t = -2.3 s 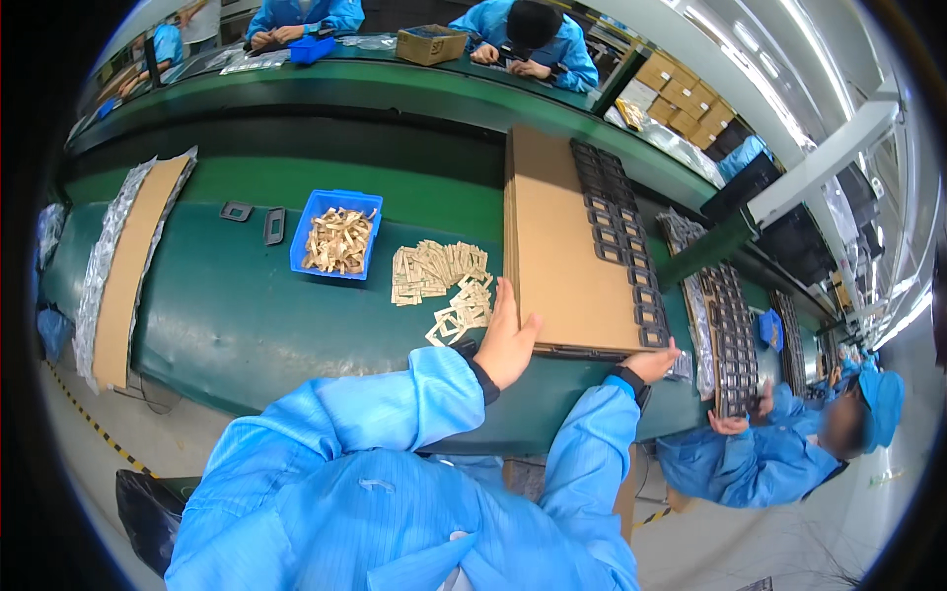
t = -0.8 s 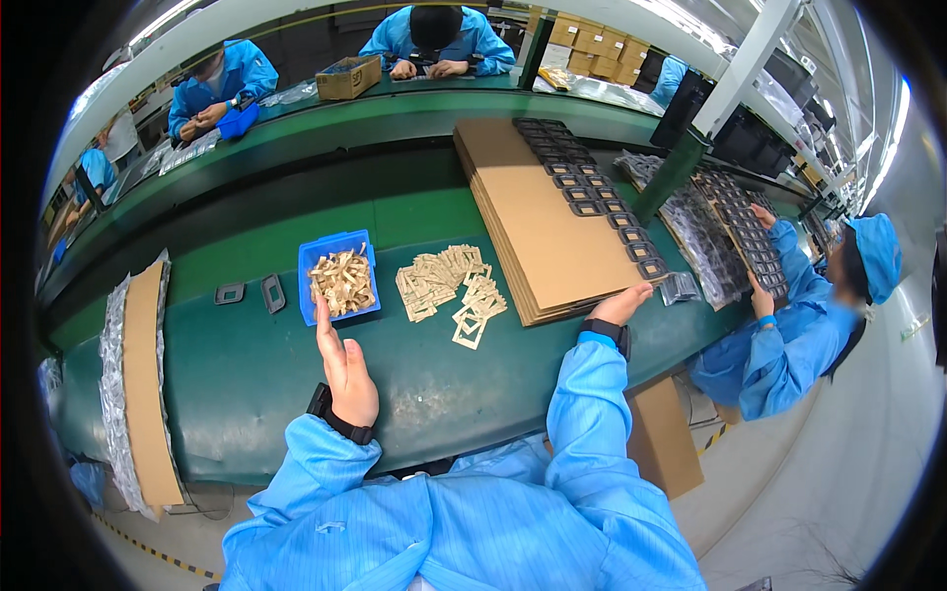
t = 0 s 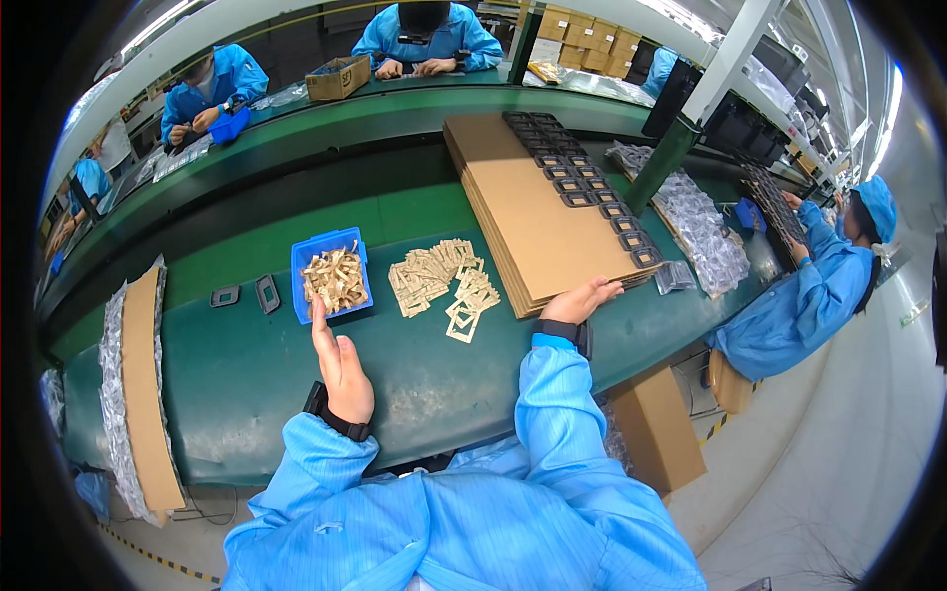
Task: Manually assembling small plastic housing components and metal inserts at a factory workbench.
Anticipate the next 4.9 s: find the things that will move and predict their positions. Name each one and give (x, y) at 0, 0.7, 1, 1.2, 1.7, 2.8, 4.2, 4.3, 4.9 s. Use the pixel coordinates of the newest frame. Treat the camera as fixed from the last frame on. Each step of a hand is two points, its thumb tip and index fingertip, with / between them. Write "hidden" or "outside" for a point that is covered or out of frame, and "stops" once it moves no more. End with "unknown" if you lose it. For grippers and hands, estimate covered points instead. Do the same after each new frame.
black plastic housing: (268, 294) (268, 294) (268, 294) (268, 294) (347, 395) (404, 350) stops
tan-backed adhesive frame: hidden hidden hidden hidden hidden hidden (474, 290) (471, 288) (382, 311)
left hand: (342, 335)/(319, 298) (322, 320)/(290, 296) (236, 287)/(224, 275) (239, 288)/(234, 275) (364, 425)/(361, 403) (412, 363)/(406, 334) (423, 361)/(421, 337) (422, 354)/(416, 327) (388, 323)/(386, 293)
right hand: (604, 277)/(619, 285) (619, 271)/(630, 281) (618, 269)/(628, 276) (613, 270)/(651, 271) (466, 292)/(460, 284) (424, 229)/(411, 201) (470, 292)/(466, 260) (473, 288)/(476, 262) (391, 303)/(385, 280)

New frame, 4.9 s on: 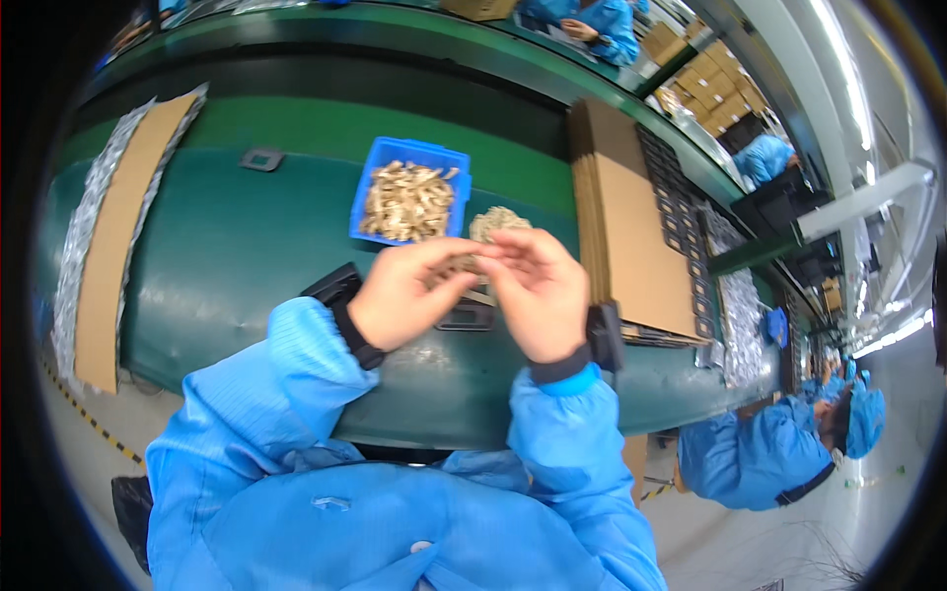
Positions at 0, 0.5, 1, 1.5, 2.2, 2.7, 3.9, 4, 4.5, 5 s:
stack of cardboard sheets with housings: (636, 222) (636, 222) (636, 222) (636, 222) (647, 240) (647, 237) (640, 227) stops
tan-backed adhesive frame: (471, 267) (490, 263) (513, 273) (646, 323) (707, 333) (706, 335) (483, 288) (483, 289) (482, 292) (486, 299)
left hand: (472, 283)/(484, 248) (462, 271)/(472, 261) (472, 290)/(481, 272) (533, 349)/(548, 326) (604, 369)/(604, 294) (609, 384)/(609, 302) (470, 273)/(467, 260) (470, 275)/(467, 260) (463, 272)/(464, 259) (468, 276)/(472, 261)
right hand: (485, 263)/(492, 234) (505, 254)/(511, 253) (540, 247)/(544, 246) (652, 325)/(649, 332) (717, 340)/(708, 327) (715, 343)/(710, 332) (487, 274)/(480, 269) (487, 276)/(480, 271) (486, 280)/(482, 271) (504, 274)/(489, 274)

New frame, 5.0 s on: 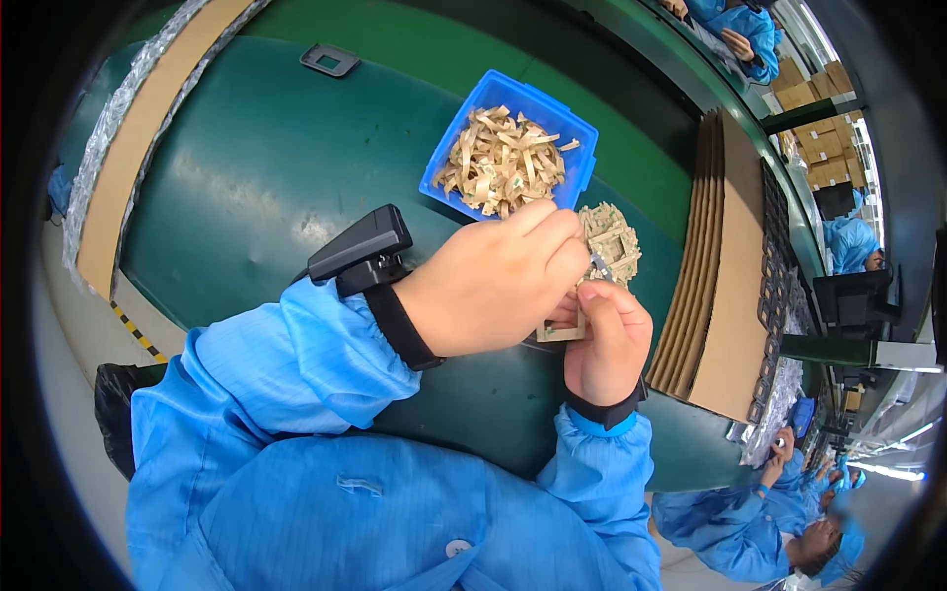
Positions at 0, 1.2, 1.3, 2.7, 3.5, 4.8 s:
black plastic housing: (536, 334) (536, 334) (536, 334) (531, 379) (520, 369) (502, 407)
tan-backed adhesive frame: (562, 316) (599, 281) (602, 280) (551, 379) (529, 366) (509, 400)
left hand: (549, 283)/(563, 268) (553, 271)/(561, 260) (553, 275)/(562, 265) (491, 393)/(528, 336) (488, 396)/(504, 362) (512, 386)/(515, 362)
right hand: (591, 289)/(574, 285) (624, 286)/(597, 262) (609, 292)/(587, 267) (576, 385)/(579, 382) (555, 369)/(561, 367) (539, 388)/(545, 393)

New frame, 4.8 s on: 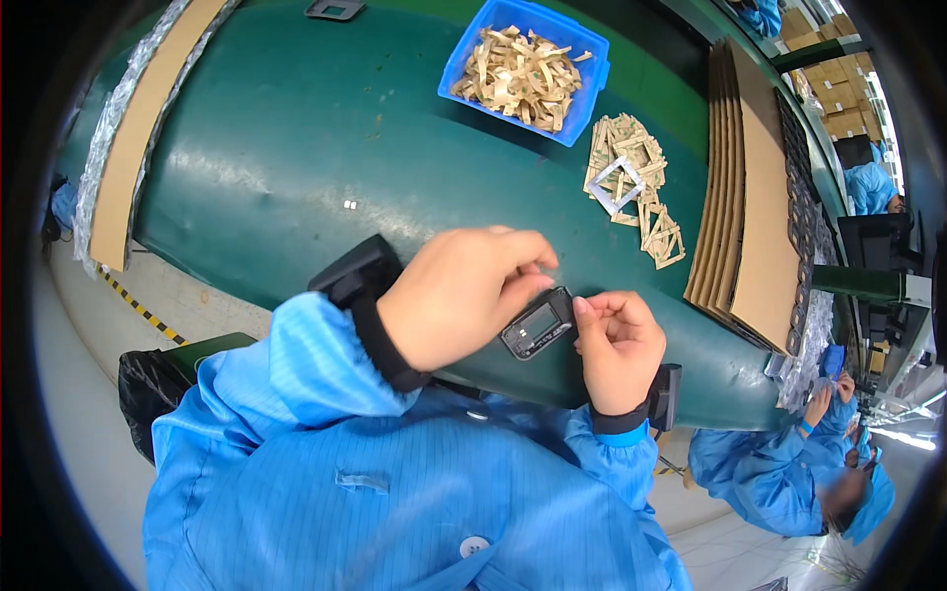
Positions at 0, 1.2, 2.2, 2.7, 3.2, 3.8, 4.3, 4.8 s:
black plastic housing: (537, 324) (551, 342) hidden hidden hidden hidden (568, 316) (649, 145)
left hand: (547, 297)/(548, 272) (549, 315)/(543, 293) (526, 320)/(531, 311) (528, 320)/(533, 311) (527, 321)/(533, 311) (507, 349)/(551, 307) (526, 337)/(597, 268) (637, 207)/(662, 96)
right hand: (575, 306)/(582, 311) (682, 342)/(678, 335) (700, 357)/(719, 329) (701, 357)/(728, 333) (695, 355)/(738, 334) (681, 361)/(692, 357) (610, 311)/(621, 297) (650, 151)/(685, 131)

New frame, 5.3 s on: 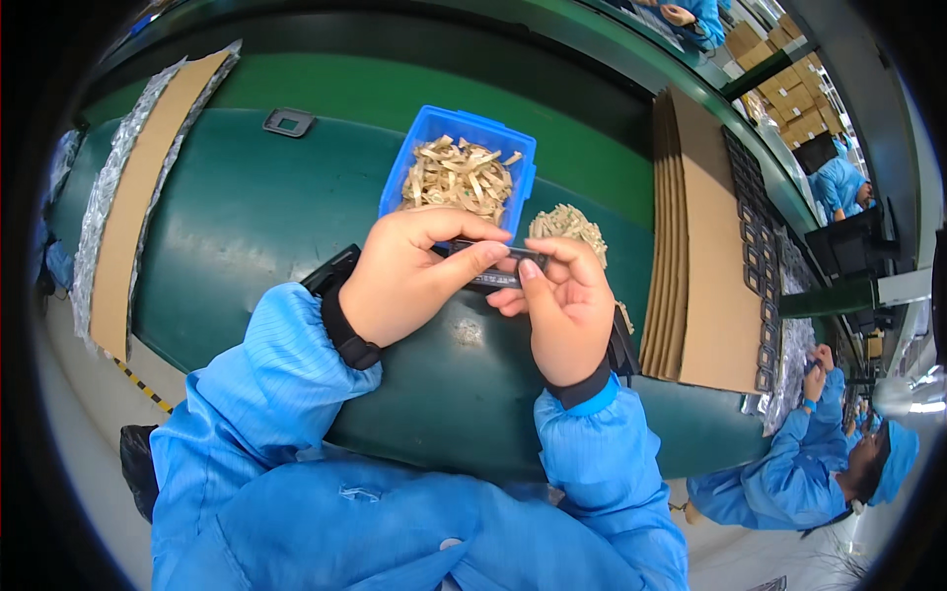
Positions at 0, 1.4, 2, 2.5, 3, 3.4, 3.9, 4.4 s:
black plastic housing: (493, 264) (538, 250) (535, 291) (540, 297) (525, 300) (513, 292) (512, 279) (511, 273)
left hand: (492, 253)/(506, 234) (415, 176)/(418, 168) (505, 298)/(529, 261) (503, 300)/(537, 265) (504, 286)/(527, 265) (499, 285)/(485, 273) (503, 264)/(483, 253) (500, 265)/(502, 255)
right hand: (523, 267)/(528, 238) (553, 262)/(559, 236) (538, 291)/(535, 275) (537, 299)/(539, 286) (546, 280)/(538, 272) (555, 265)/(538, 258) (501, 296)/(511, 239) (536, 275)/(539, 251)

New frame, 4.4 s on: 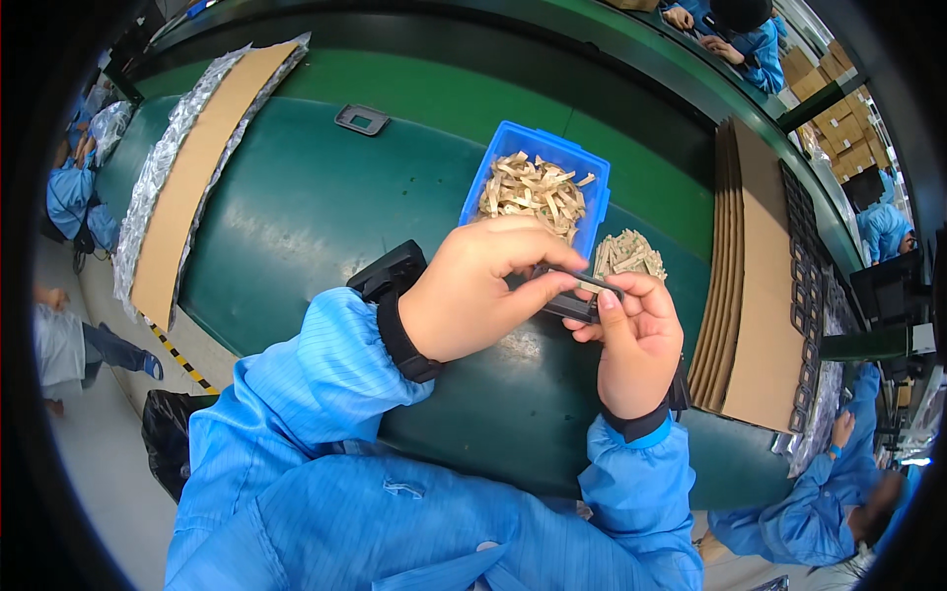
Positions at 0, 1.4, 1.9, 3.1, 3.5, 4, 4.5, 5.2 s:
black plastic housing: (577, 293) (594, 289) (592, 317) (539, 344) (562, 401) (706, 390) (786, 341) (800, 337)
left hand: (569, 284)/(572, 275) (490, 206)/(500, 193) (565, 312)/(595, 285) (549, 303)/(506, 305) (558, 365)/(521, 362) (557, 403)/(551, 394) stops
right hand: (600, 297)/(604, 274) (601, 298)/(612, 271) (595, 311)/(594, 297) (568, 292)/(541, 298) (571, 418)/(603, 386) (708, 417)/(708, 403) (793, 355)/(791, 350) (771, 351)/(779, 349)

